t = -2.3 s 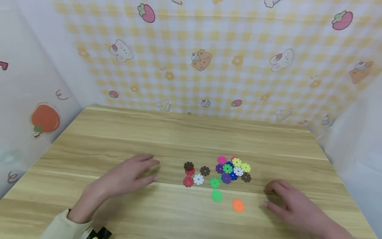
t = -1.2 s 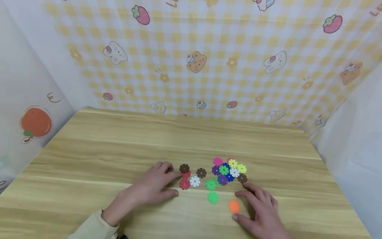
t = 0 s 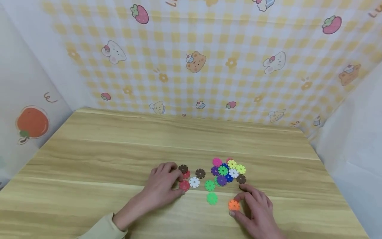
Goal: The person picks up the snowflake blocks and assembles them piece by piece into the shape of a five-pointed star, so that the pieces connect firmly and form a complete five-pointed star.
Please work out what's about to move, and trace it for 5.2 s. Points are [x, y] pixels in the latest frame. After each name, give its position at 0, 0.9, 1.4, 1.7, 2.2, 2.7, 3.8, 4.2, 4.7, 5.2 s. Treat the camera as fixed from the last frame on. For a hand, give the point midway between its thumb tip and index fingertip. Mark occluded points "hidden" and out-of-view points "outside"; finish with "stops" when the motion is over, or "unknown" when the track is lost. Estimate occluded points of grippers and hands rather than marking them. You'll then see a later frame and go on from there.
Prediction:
red snowflake block: [184, 185] [185, 187] [191, 191] [191, 190] [188, 189] [192, 190] [197, 188] [197, 188] [185, 179] [182, 178]
orange snowflake block: [234, 205] [234, 201] [236, 197] [236, 196] [237, 196] [224, 191] [205, 192] [203, 192] [192, 182] [188, 180]
left hand: [180, 189] [181, 191] [181, 190] [186, 194] [184, 193] [184, 194] [191, 190] [193, 189] [180, 182] [176, 182]
right hand: [230, 208] [231, 204] [234, 197] [235, 196] [236, 195] [223, 189] [204, 191] [204, 190] [222, 201] [210, 201]

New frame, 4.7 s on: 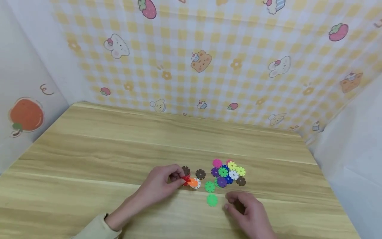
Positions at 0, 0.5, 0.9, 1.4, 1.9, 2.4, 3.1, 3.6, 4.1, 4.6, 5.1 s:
red snowflake block: [187, 180] [183, 179] [183, 183] [181, 179] [184, 179] [188, 183] [192, 186] [195, 185] [195, 189] [195, 190] [182, 171]
orange snowflake block: [193, 183] [189, 181] [189, 185] [187, 181] [190, 182] [194, 186] [195, 188] [197, 192] [196, 197] [196, 197] [187, 176]
green snowflake block: [212, 200] [212, 200] [211, 199] [210, 199] [210, 198] [211, 186] [201, 189] [202, 189] [201, 191] [200, 193] [190, 170]
left hand: [181, 183] [177, 183] [178, 185] [175, 182] [179, 183] [182, 185] [188, 188] [191, 187] [193, 191] [192, 192] [181, 172]
right hand: [223, 203] [211, 202] [210, 204] [210, 204] [212, 202] [213, 189] [204, 191] [203, 190] [202, 193] [200, 194] [229, 198]

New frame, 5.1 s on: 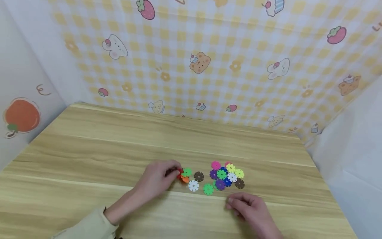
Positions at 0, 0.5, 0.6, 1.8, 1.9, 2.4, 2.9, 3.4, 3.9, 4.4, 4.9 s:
red snowflake block: [180, 174] [179, 156] [180, 156] [179, 152] stops
orange snowflake block: [185, 179] [185, 159] [186, 157] [185, 154] stops
green snowflake block: [187, 173] [186, 155] [187, 152] [186, 149] stops
brown snowflake block: [183, 173] [183, 173] [183, 173] [183, 173] [183, 173] [184, 172] [183, 171] [184, 170] [184, 170] [190, 176] [193, 178]
brown snowflake block: [239, 183] [239, 183] [239, 183] [240, 182] [240, 182] [240, 182] [242, 184] [246, 185] [232, 183] [206, 181] [203, 182]
left hand: [178, 175] [176, 156] [177, 155] [176, 173] [178, 174] [180, 175] [179, 176] [177, 173] [177, 175] [184, 179] [187, 182]
right hand: [228, 201] [249, 192] [247, 190] [238, 185] [239, 185] [238, 184] [241, 190] [246, 189] [233, 185] [206, 183] [205, 184]

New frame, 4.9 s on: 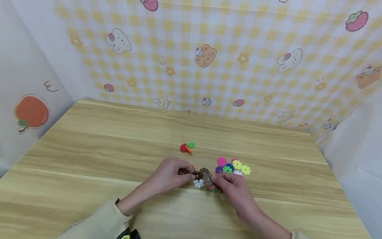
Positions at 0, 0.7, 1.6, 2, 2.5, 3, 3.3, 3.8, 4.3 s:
brown snowflake block: [198, 175] [199, 178] [204, 182] [202, 178] [191, 172] [190, 173] [188, 170] [186, 168] [183, 167]
brown snowflake block: [208, 179] [206, 181] [209, 185] [208, 180] [198, 172] [197, 173] [195, 171] [192, 169] [190, 168]
left hand: [191, 179] [193, 181] [199, 183] [197, 179] [186, 174] [183, 175] [182, 173] [181, 172] [178, 170]
right hand: [210, 181] [208, 183] [210, 184] [209, 180] [229, 187] [250, 182] [246, 175] stops

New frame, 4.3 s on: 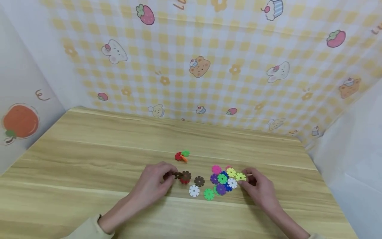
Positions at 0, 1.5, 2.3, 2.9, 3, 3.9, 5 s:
brown snowflake block: [178, 175] [192, 184] [196, 187] [196, 183] [196, 184] [187, 180] [180, 162]
brown snowflake block: [186, 176] [198, 184] hidden hidden hidden [191, 187] [185, 161]
yellow snowflake block: [241, 177] [207, 185] [204, 188] [202, 186] [201, 186] [193, 181] [182, 157]
left hand: [173, 178] [187, 186] [192, 189] [191, 185] [191, 186] [181, 182] [170, 166]
right hand: [240, 179] [209, 185] [205, 187] [202, 184] [201, 184] [213, 180] [236, 183]

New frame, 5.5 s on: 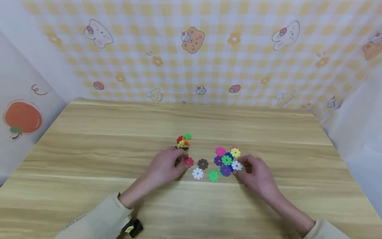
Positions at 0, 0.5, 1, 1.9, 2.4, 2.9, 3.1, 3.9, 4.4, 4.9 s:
red snowflake block: [189, 162] [189, 162] [188, 163] [196, 169] [197, 169] [197, 172] [197, 173] [189, 174] [187, 175] [186, 168]
white snowflake block: [236, 165] [239, 163] [235, 167] [206, 169] [207, 170] [206, 173] [205, 174] [196, 173] [195, 174] [193, 170]
left hand: [185, 163] [187, 164] [185, 166] [193, 169] [193, 169] [194, 173] [194, 173] [186, 176] [184, 176] [182, 169]
right hand: [235, 168] [238, 167] [234, 171] [205, 171] [206, 171] [205, 173] [204, 175] [213, 186] [243, 172] [236, 154]

